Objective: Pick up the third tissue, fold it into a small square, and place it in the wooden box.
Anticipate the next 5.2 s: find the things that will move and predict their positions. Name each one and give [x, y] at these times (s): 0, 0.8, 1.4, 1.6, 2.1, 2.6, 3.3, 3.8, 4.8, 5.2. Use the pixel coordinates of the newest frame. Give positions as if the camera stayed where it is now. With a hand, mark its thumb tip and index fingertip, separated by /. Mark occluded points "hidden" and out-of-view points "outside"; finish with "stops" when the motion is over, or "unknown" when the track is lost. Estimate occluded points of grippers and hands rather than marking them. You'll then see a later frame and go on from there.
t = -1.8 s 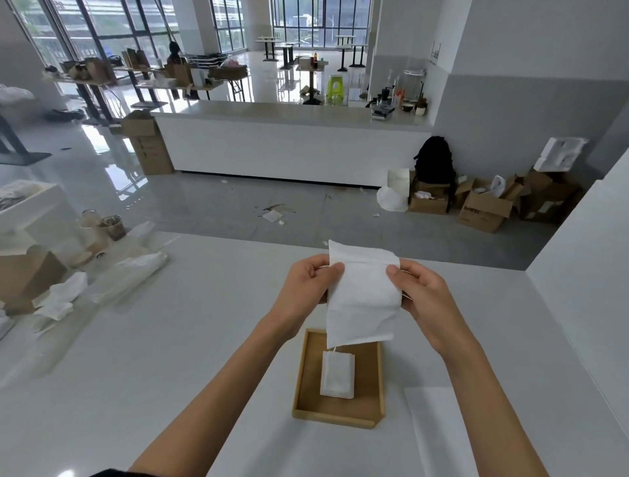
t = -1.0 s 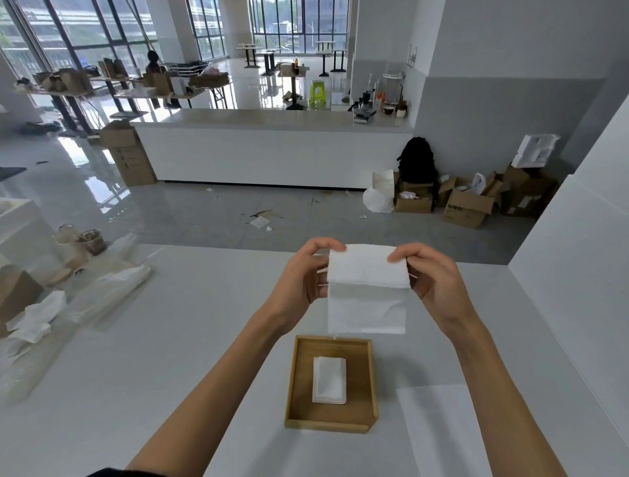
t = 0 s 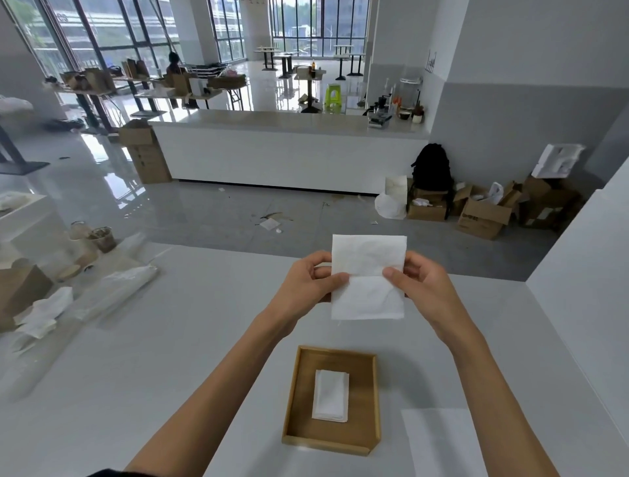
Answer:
white paper tissue: [369, 277] [382, 277] [369, 281] [367, 288] [348, 305] [336, 291] [332, 393] stops
left hand: [346, 273]/[347, 262] [349, 264]/[357, 255] [337, 268]/[341, 264] [336, 281]/[342, 273] [333, 297]/[343, 303] [324, 286]/[319, 267] [322, 412]/[326, 375] [320, 408]/[322, 371] [361, 392]/[363, 381] [435, 406]/[434, 401]
right hand: [384, 268]/[384, 254] [407, 266]/[399, 265] [401, 255]/[388, 255] [389, 267]/[389, 262] [362, 282]/[365, 262] [345, 301]/[344, 274] [337, 409]/[339, 380] [339, 407]/[343, 380] [418, 412]/[426, 394] outside

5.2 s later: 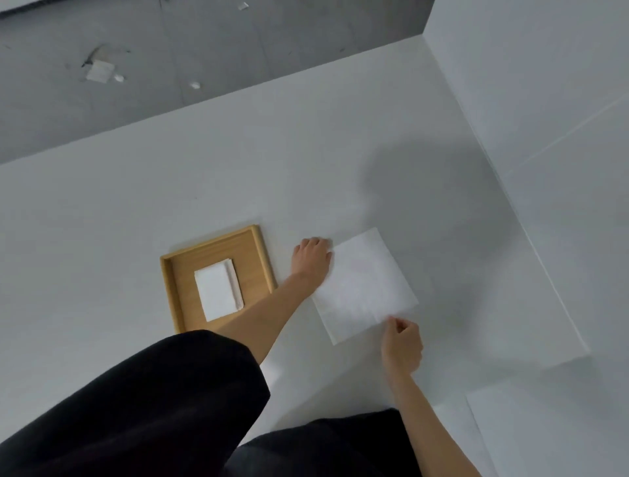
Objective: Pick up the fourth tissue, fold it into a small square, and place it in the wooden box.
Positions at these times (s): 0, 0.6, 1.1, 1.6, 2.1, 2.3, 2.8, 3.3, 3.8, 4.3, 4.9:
white paper tissue: [362, 285] [363, 279] [296, 300] [20, 358] outside outside outside outside outside outside outside
left hand: [327, 250]/[328, 243] [335, 261]/[335, 258] [232, 259]/[203, 220] outside outside outside unknown
right hand: [394, 319]/[396, 324] [392, 298]/[394, 298] [342, 240]/[343, 191] [102, 282]/[58, 263] [19, 277]/outside [10, 231]/outside outside outside outside unknown

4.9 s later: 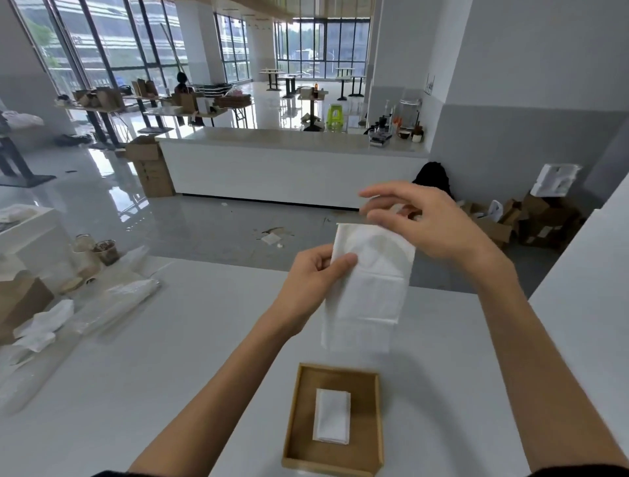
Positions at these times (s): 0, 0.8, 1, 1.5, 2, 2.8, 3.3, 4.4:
white paper tissue: [367, 287] [347, 275] [347, 272] [352, 266] [359, 271] [363, 270] [363, 267] [359, 258]
left hand: [353, 255]/[360, 261] [329, 242]/[335, 238] [328, 241]/[336, 237] [328, 245]/[336, 240] [320, 243]/[333, 247] [332, 241]/[346, 231] [325, 238]/[338, 238] [329, 240]/[331, 226]
right hand: [370, 211]/[360, 195] [375, 229]/[373, 230] [379, 225]/[373, 226] [373, 242]/[375, 225] [388, 237]/[385, 236] [398, 242]/[392, 246] [405, 242]/[393, 242] [375, 242]/[375, 227]

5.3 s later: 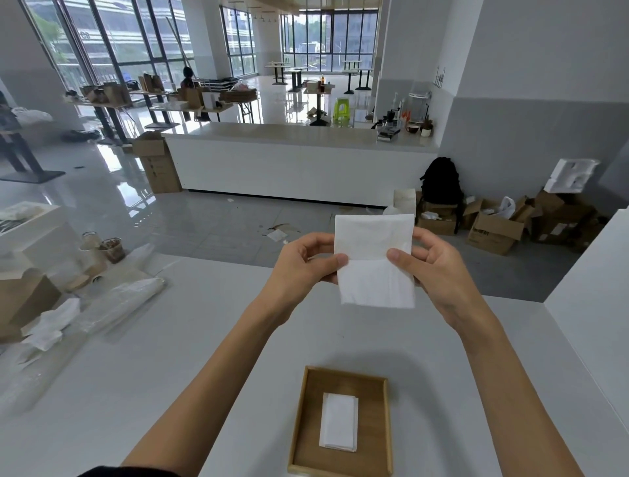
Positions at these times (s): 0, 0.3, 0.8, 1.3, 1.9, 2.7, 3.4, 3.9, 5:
white paper tissue: [374, 261] [378, 256] [379, 253] [379, 254] [379, 265] [371, 270] [356, 285] [359, 288] [392, 284]
left hand: [344, 257]/[347, 245] [353, 267]/[354, 246] [355, 277]/[359, 274] [349, 249]/[354, 238] [340, 253]/[353, 249] [346, 260]/[350, 251] [368, 292]/[378, 280] [373, 291]/[374, 263] [378, 277]/[382, 247]
right hand: [390, 248]/[393, 226] [393, 245]/[397, 224] [396, 241]/[398, 223] [396, 240]/[398, 222] [406, 251]/[395, 254] [393, 249]/[385, 238] [366, 255]/[344, 231] [376, 257]/[364, 268] [413, 269]/[418, 237]

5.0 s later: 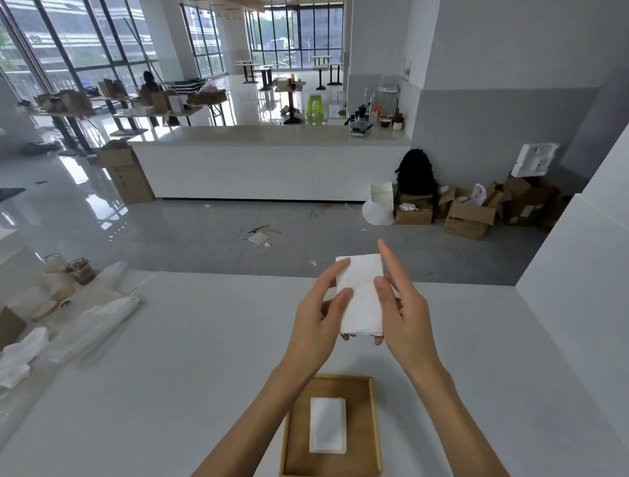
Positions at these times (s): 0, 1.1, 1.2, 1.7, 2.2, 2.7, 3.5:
white paper tissue: [360, 294] [327, 424] [328, 423] [329, 425] [329, 423] [327, 423] [330, 390]
shallow wooden box: [331, 428] [331, 428] [331, 428] [331, 428] [331, 428] [332, 426] [334, 394]
left hand: [346, 287]/[347, 258] [314, 439]/[319, 401] [314, 439]/[319, 399] [315, 449]/[318, 401] [317, 414]/[312, 407] [297, 423]/[282, 416] [291, 397]/[292, 399]
right hand: [379, 277]/[382, 245] [343, 437]/[334, 416] [341, 437]/[335, 416] [341, 436]/[339, 410] [346, 410]/[338, 413] [371, 433]/[385, 431] [375, 405]/[379, 402]

